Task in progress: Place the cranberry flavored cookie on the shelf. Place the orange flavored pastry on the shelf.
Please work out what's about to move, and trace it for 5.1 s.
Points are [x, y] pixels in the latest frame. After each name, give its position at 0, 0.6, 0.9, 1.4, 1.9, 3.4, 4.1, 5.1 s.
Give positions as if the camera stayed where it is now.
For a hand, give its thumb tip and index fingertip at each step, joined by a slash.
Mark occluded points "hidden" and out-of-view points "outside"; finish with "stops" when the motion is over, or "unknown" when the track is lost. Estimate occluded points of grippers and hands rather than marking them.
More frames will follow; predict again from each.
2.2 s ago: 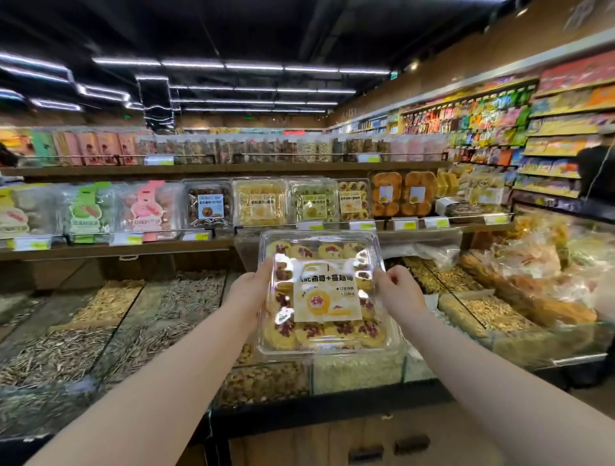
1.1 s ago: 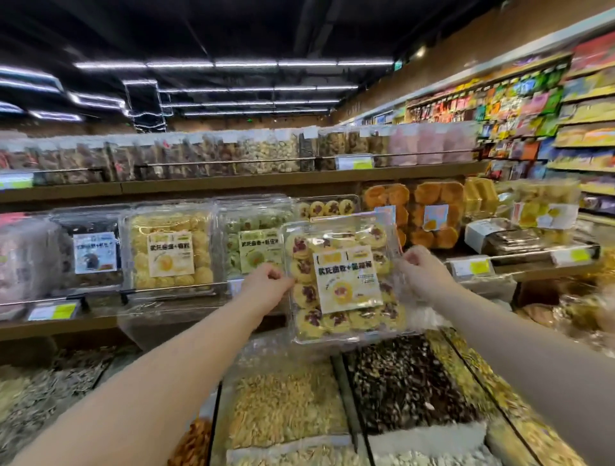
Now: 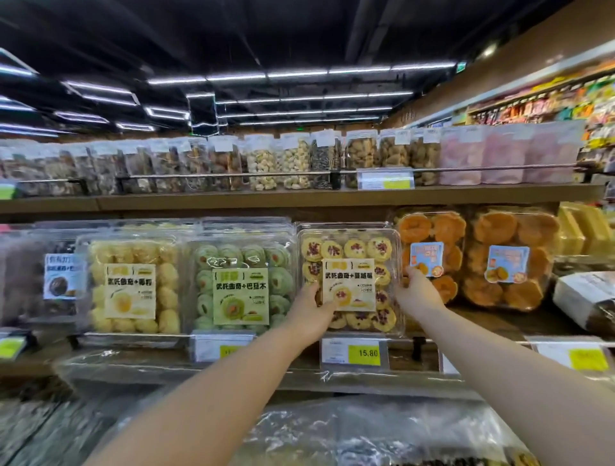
left hand: [338, 300]/[332, 284] outside unknown
right hand: [390, 279]/[392, 276] outside unknown

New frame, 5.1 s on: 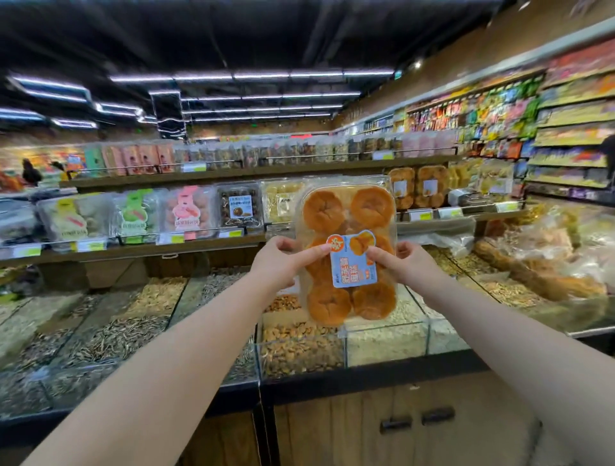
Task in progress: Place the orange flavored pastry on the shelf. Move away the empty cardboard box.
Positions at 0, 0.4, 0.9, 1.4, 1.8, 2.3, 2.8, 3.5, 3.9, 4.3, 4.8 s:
clear box of orange pastries with blue label: [348, 252] [401, 220] [394, 200] [425, 188] [436, 170] [433, 180] [433, 179] [433, 180] hidden hidden hidden
left hand: [332, 243]/[302, 244] [385, 213]/[356, 215] [387, 192]/[363, 199] [411, 197]/[407, 189] [417, 177]/[415, 171] [418, 186]/[407, 177] [417, 189]/[405, 184] [357, 227]/[359, 227] [272, 301]/[273, 306] [219, 379]/[215, 377] outside
right hand: [363, 248]/[382, 249] [411, 219]/[421, 225] [401, 198]/[409, 207] [429, 183]/[430, 195] [437, 169]/[440, 170] [431, 180]/[434, 187] [433, 180]/[442, 180] [372, 222]/[384, 219] [303, 291]/[320, 285] [248, 356]/[257, 353] [230, 429]/[239, 429]

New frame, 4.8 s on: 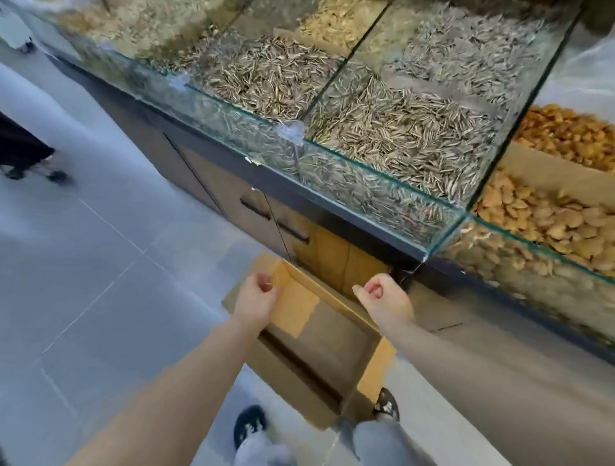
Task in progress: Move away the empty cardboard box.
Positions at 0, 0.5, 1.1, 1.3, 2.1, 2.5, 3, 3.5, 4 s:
open brown cardboard box: [312, 338] [312, 338] [303, 324] [275, 323] [127, 258] [91, 229] [54, 226] [1, 217] outside
left hand: [277, 286]/[270, 279] [261, 339]/[252, 336] [261, 341]/[257, 339] [237, 325]/[231, 330] [39, 288]/[28, 317] outside outside outside outside
right hand: [354, 284]/[365, 292] [331, 372]/[338, 389] [339, 404]/[339, 408] [329, 383]/[329, 386] [193, 268]/[210, 269] [168, 199]/[170, 200] [106, 173]/[104, 170] [27, 140]/[44, 128] outside

